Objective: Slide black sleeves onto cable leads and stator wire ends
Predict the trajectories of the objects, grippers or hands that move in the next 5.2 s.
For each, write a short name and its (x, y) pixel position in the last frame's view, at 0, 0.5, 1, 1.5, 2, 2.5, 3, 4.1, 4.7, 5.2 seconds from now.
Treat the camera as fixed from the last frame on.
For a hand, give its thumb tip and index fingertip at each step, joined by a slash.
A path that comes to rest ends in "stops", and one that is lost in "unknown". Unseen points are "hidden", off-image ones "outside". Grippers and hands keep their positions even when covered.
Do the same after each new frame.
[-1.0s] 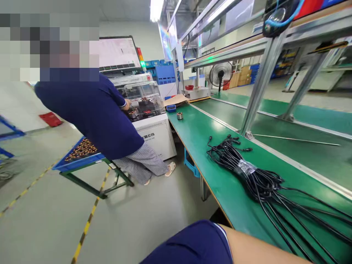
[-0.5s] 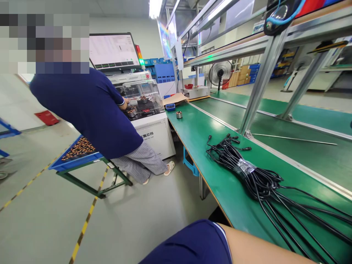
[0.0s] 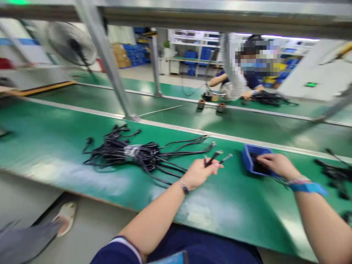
bundle of black power cables: (144, 156) (153, 155) stops
small black sleeve: hidden (241, 160) (223, 161) (228, 162) (235, 160) (235, 160) (230, 163) hidden hidden hidden
left hand: (221, 165)/(219, 174) (221, 166)/(221, 167) (225, 172)/(226, 174) (225, 172)/(225, 174) (223, 167)/(221, 165) (223, 168)/(220, 166) (222, 168)/(220, 167) (223, 168)/(224, 169) (221, 167)/(219, 164) (220, 167)/(218, 163)

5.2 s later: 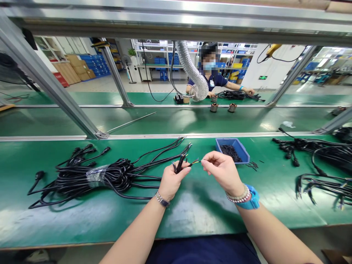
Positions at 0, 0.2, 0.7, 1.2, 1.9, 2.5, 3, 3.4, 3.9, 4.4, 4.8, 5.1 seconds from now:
bundle of black power cables: (115, 176) (115, 176) (115, 176) (115, 175) (116, 175) (115, 176) (116, 175) (126, 175) (124, 175) (123, 175) (121, 176) (119, 176)
left hand: (190, 168)/(189, 165) (190, 168)/(190, 165) (191, 169)/(191, 166) (192, 171)/(194, 173) (190, 169)/(192, 176) stops
right hand: (201, 161)/(203, 164) (201, 160)/(202, 162) (197, 165)/(198, 166) (192, 166)/(190, 167) (200, 158)/(198, 158) (201, 163)/(200, 164) (201, 165)/(201, 165) (204, 166)/(202, 166) (199, 168)/(201, 165) (195, 165)/(195, 164) stops

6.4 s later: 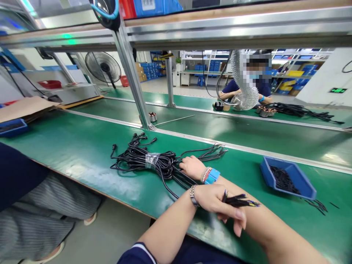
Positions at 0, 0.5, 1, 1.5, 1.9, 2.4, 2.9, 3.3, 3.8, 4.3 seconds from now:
bundle of black power cables: (164, 164) (172, 163) (186, 161) (188, 161) (186, 161) (194, 161) (193, 162) (187, 162) (184, 161) (182, 161)
left hand: (246, 220)/(243, 232) (243, 185)/(248, 192) (254, 196)/(250, 203) (245, 183)/(245, 185) (247, 185)/(246, 187) (249, 186)/(246, 187) (249, 186)/(245, 185) (247, 185)/(243, 185) (244, 182)/(238, 181) (246, 184)/(240, 183)
right hand: (181, 170)/(184, 169) (241, 166)/(234, 166) (281, 188)/(272, 189) unknown

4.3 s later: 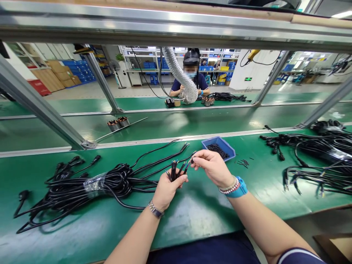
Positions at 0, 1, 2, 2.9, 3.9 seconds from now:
left hand: (188, 175)/(185, 176) (185, 172)/(186, 175) (182, 170)/(183, 173) (183, 171)/(184, 174) (193, 184)/(199, 178)
right hand: (194, 159)/(193, 159) (194, 160)/(192, 160) (195, 157)/(192, 157) (192, 166)/(187, 154) (208, 181)/(201, 181)

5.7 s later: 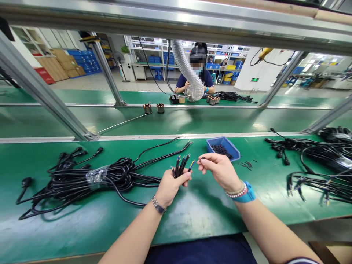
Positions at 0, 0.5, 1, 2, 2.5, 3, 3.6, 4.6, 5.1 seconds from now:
left hand: (192, 173)/(191, 173) (193, 174)/(191, 174) (194, 175)/(190, 174) (192, 172)/(191, 177) (192, 173)/(191, 176) (191, 173)/(189, 173) (192, 172)/(192, 177) (193, 196)/(197, 195) (203, 190)/(205, 197)
right hand: (202, 160)/(199, 159) (200, 163)/(197, 163) (201, 163)/(198, 165) (200, 161)/(198, 157) (201, 161)/(199, 154) (197, 166)/(195, 161) (198, 161)/(197, 158) (168, 161)/(170, 160) (208, 193)/(200, 193)

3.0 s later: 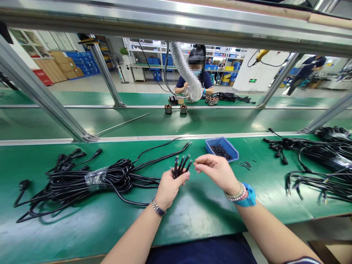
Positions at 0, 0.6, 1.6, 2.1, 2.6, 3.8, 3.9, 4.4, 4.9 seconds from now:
small black sleeve: hidden hidden hidden hidden hidden (190, 167) (190, 167) (186, 165) (194, 156)
left hand: (190, 173)/(188, 173) (191, 173)/(191, 177) (192, 196)/(195, 195) (201, 190)/(203, 197) (194, 178)/(195, 181) (189, 173)/(192, 173) (189, 173)/(192, 173) (185, 170)/(188, 170) (186, 169)/(189, 168)
right hand: (196, 167)/(194, 162) (197, 161)/(195, 158) (167, 162)/(169, 161) (206, 193)/(199, 193) (215, 143)/(215, 146) (192, 167)/(193, 171) (190, 169)/(190, 173) (187, 167)/(186, 169) (197, 156)/(195, 156)

